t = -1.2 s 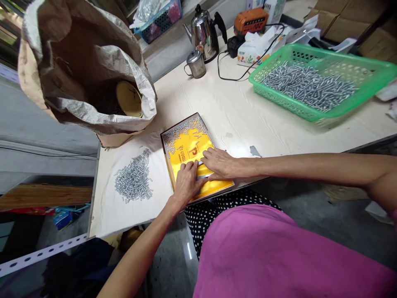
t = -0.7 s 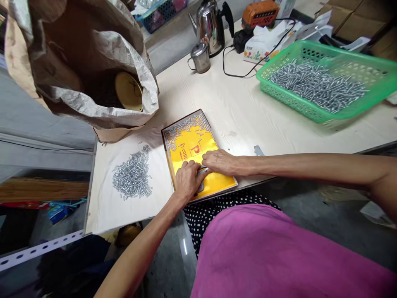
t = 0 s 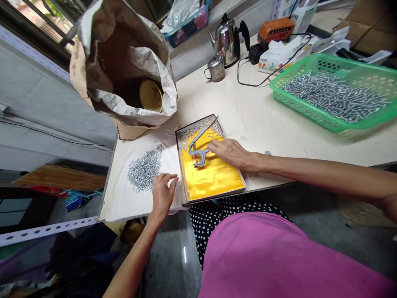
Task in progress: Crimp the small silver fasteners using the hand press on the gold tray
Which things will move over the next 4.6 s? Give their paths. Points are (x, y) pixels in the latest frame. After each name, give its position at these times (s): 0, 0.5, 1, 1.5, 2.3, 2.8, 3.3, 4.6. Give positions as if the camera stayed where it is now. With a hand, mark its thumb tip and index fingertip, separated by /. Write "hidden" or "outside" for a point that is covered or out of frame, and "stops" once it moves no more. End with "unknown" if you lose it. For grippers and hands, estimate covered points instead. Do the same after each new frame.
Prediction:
silver hand press pliers: (200, 152) (195, 145) (204, 171) (200, 173) (200, 173) (200, 173) (206, 172) (209, 175)
left hand: (175, 178)/(177, 177) (163, 170)/(166, 170) (158, 163)/(161, 164) (156, 161)/(158, 162) (159, 174)/(163, 171) (166, 177)/(165, 176) (202, 178)/(201, 182) (212, 187)/(204, 195)
right hand: (214, 150)/(211, 152) (216, 145)/(215, 148) (226, 172)/(225, 177) (224, 172)/(224, 173) (159, 174)/(164, 176) (172, 171)/(174, 169) (221, 168)/(222, 173) (208, 152)/(209, 155)

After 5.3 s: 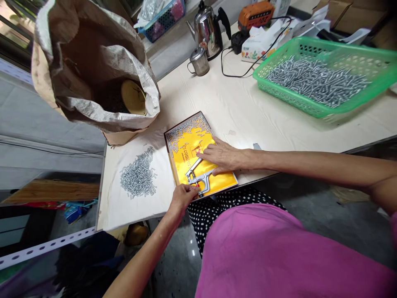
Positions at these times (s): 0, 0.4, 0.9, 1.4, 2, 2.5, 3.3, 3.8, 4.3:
silver hand press pliers: (200, 176) (203, 170) (205, 173) (196, 172) (189, 167) (192, 149) (197, 149) (199, 135) (195, 149)
gold tray: (198, 156) (198, 156) (198, 156) (198, 156) (198, 156) (198, 156) (201, 158) (189, 155) (196, 159)
left hand: (203, 187)/(197, 197) (210, 178)/(203, 160) (208, 176)/(207, 172) (209, 180)/(211, 180) (178, 186)/(179, 185) (184, 193)/(184, 193) (181, 191)/(175, 178) (159, 184)/(164, 170) (168, 192)/(169, 176)
right hand: (211, 173)/(197, 158) (213, 175)/(201, 157) (212, 169)/(211, 171) (202, 153)/(202, 153) (203, 161)/(203, 164) (209, 148)/(210, 150) (215, 151)/(217, 152) (219, 135)/(224, 137) (214, 148)/(220, 150)

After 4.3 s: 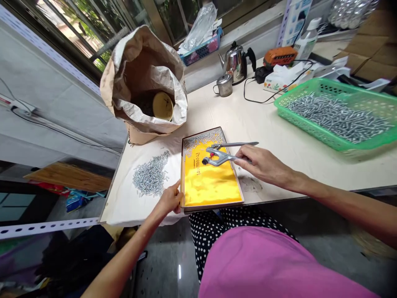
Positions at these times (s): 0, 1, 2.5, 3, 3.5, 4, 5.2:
silver hand press pliers: (221, 156) (206, 181) (205, 181) (205, 181) (204, 181) (211, 177) (195, 157)
left hand: (179, 194)/(180, 180) (162, 172)/(164, 175) (206, 188)/(198, 193) (205, 189)/(198, 194) (203, 185)/(199, 178) (214, 184)/(210, 168) (164, 179)/(167, 181)
right hand: (234, 159)/(238, 162) (217, 180)/(218, 182) (215, 184)/(212, 176) (212, 184)/(206, 164) (213, 184)/(208, 170) (216, 185)/(212, 169) (204, 157)/(206, 160)

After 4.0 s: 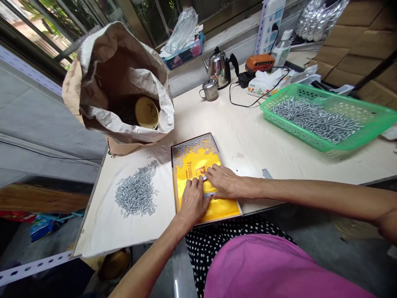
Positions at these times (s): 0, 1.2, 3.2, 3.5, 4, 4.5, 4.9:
silver hand press pliers: (205, 187) (187, 168) (199, 182) (200, 189) stops
left hand: (210, 195)/(204, 178) (153, 195)/(157, 196) (199, 196)/(195, 201) (197, 197)/(192, 204) (199, 199)/(194, 205) stops
right hand: (211, 196)/(206, 179) (197, 168)/(200, 170) (194, 203)/(188, 199) (214, 188)/(212, 188) (216, 186)/(213, 190) stops

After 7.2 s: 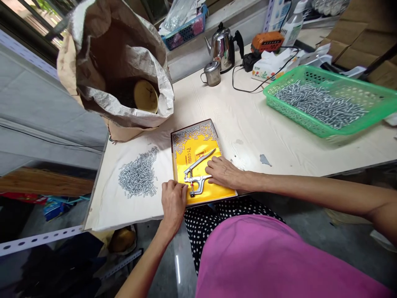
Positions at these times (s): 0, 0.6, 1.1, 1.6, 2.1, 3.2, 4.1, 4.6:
left hand: (185, 185)/(186, 188) (188, 189)/(188, 193) (156, 178)/(154, 182) (157, 178)/(159, 180) (187, 184)/(184, 185) (200, 188)/(194, 194) (201, 189)/(192, 195) (201, 191)/(193, 198)

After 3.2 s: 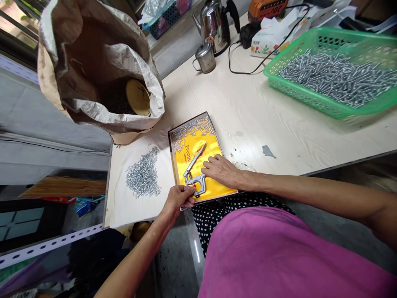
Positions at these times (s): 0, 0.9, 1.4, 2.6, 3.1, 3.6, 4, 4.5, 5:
silver hand press pliers: (197, 178) (198, 177) (197, 178) (198, 179) (198, 177) (207, 172) (208, 172) (197, 174) (201, 179)
left hand: (200, 187)/(195, 193) (201, 187)/(193, 194) (202, 189)/(194, 196) (199, 189)/(195, 196) (196, 183)/(193, 182) (209, 177)/(204, 167) (210, 178)/(207, 169) (199, 181)/(205, 175) (158, 190)/(163, 193)
right hand: (207, 172)/(206, 173) (207, 172)/(207, 175) (207, 173)/(206, 175) (209, 176)/(203, 161) (209, 178)/(205, 162) (212, 172)/(211, 167) (215, 177)/(211, 165) (200, 156)/(203, 154) (211, 179)/(212, 177)

